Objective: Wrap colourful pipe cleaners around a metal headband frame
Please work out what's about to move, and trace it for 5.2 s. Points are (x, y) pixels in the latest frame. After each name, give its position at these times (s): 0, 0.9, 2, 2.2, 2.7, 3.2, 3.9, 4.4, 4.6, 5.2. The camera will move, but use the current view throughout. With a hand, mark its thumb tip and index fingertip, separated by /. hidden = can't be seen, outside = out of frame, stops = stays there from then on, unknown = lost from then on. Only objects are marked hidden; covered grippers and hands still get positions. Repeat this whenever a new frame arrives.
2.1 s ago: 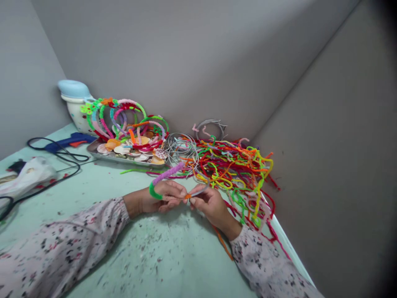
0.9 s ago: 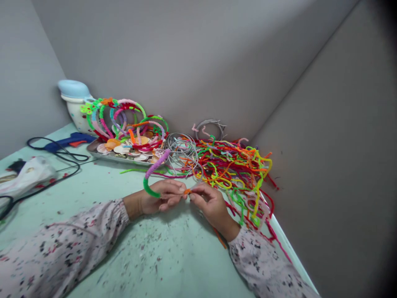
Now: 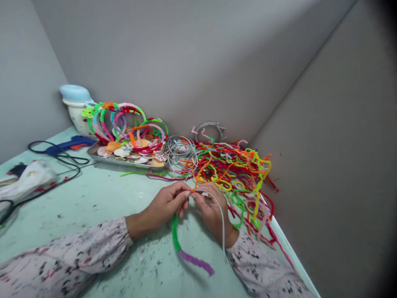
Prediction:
metal headband with green and purple wrapping: (187, 193) (187, 196) (186, 197) (185, 198) (181, 205) (185, 201) (186, 196) stops
orange pipe cleaner: (201, 172) (195, 163) (184, 162) (180, 165) (161, 184) (173, 194) (202, 240) (201, 237) (200, 231) (198, 222)
left hand: (191, 193)/(191, 198) (191, 195)/(190, 202) (192, 196)/(189, 202) (192, 197)/(190, 200) (189, 204)/(187, 207) (192, 198)/(188, 203) (190, 195)/(188, 203) (190, 196)/(188, 204) (190, 196)/(187, 203) (191, 196)/(185, 202)
right hand: (196, 194)/(195, 194) (196, 197)/(194, 195) (194, 196)/(193, 195) (194, 197)/(192, 197) (191, 202)/(190, 206) (195, 198)/(192, 198) (195, 195)/(193, 197) (194, 196)/(194, 198) stops

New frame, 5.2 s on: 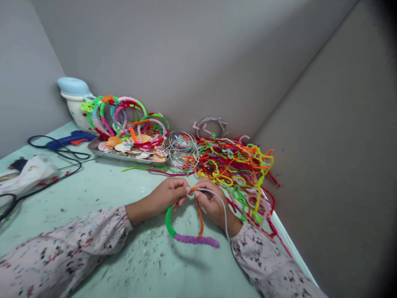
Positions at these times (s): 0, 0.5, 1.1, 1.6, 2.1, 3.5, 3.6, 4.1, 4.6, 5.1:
metal headband with green and purple wrapping: (187, 191) (186, 193) (183, 195) (183, 190) (183, 176) (189, 190) (189, 190) (188, 191) (188, 192) (187, 195)
orange pipe cleaner: (200, 215) (211, 226) (211, 230) (214, 231) (188, 175) (208, 162) (208, 158) (206, 159) (202, 158) (194, 161)
left hand: (193, 190)/(188, 196) (190, 191)/(189, 196) (185, 194)/(184, 198) (186, 187)/(184, 192) (186, 175)/(184, 181) (192, 189)/(191, 196) (193, 189)/(191, 196) (193, 188)/(190, 196) (193, 189)/(189, 197) (191, 193)/(190, 199)

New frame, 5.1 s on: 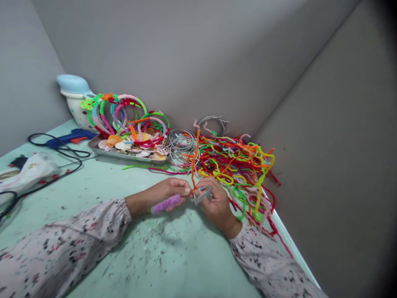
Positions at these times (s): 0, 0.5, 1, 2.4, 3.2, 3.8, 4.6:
metal headband with green and purple wrapping: (187, 193) (185, 196) (185, 196) (188, 185) (187, 189) (186, 190) (184, 194)
orange pipe cleaner: (195, 159) (187, 162) (178, 167) (201, 223) (208, 220) (212, 227) (215, 229)

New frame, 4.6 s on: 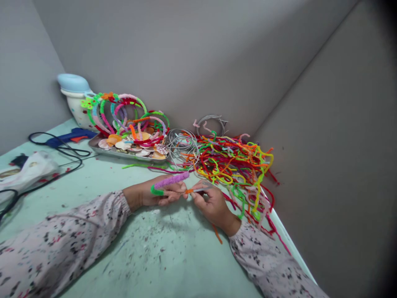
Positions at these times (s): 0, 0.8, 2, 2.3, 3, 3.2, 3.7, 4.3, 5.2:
metal headband with green and purple wrapping: (183, 192) (181, 196) (187, 182) stops
orange pipe cleaner: (213, 227) (215, 231) (194, 182) (195, 182) (208, 175) (209, 175) stops
left hand: (185, 189)/(183, 195) (185, 194)/(184, 202) (191, 181)/(188, 188) (189, 183)/(188, 189) (189, 184)/(188, 190) (188, 183)/(188, 189) (188, 183)/(187, 189) stops
right hand: (194, 194)/(190, 194) (194, 200)/(190, 198) (201, 182)/(197, 187) (205, 178)/(196, 187) (198, 183)/(196, 190) (197, 183)/(196, 190) (196, 184)/(195, 188) stops

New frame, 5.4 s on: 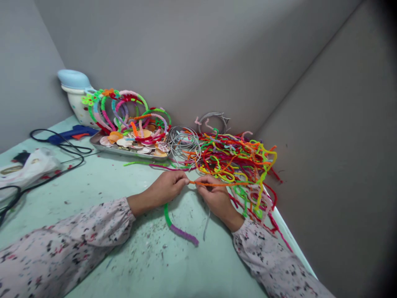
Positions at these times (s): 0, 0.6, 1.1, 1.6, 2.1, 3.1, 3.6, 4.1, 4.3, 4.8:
orange pipe cleaner: (216, 185) (217, 193) (217, 201) (218, 204) (215, 213) (202, 219) (195, 216) (200, 209) stops

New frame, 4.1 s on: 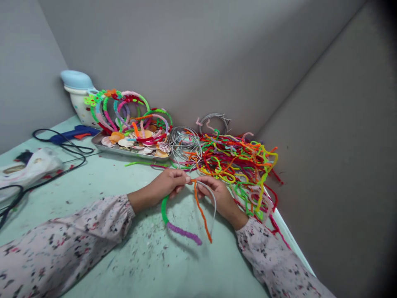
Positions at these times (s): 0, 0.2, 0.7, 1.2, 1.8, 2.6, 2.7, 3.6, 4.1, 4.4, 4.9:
metal headband with green and purple wrapping: (187, 180) (188, 179) (189, 183) (187, 188) (186, 193) (187, 188) (188, 188) (189, 188) (188, 186) (189, 187) (191, 189)
orange pipe cleaner: (201, 209) (203, 208) (204, 211) (207, 217) (192, 194) (193, 189) (194, 189) (202, 180) (207, 172) (207, 173) (213, 174)
left hand: (192, 178)/(187, 185) (192, 178)/(186, 186) (193, 182)/(186, 188) (191, 188)/(187, 192) (190, 192)/(184, 196) (192, 187)/(187, 191) (193, 187)/(188, 192) (194, 187)/(191, 192) (190, 186)/(191, 189) (194, 186)/(190, 191) (195, 189)/(192, 193)
right hand: (198, 185)/(195, 181) (197, 185)/(194, 183) (197, 188)/(195, 187) (197, 193)/(192, 192) (198, 196)/(195, 196) (199, 193)/(196, 188) (199, 192)/(197, 187) (200, 194)/(195, 190) (202, 189)/(200, 179) (202, 184)/(196, 183) (199, 183)/(200, 190)

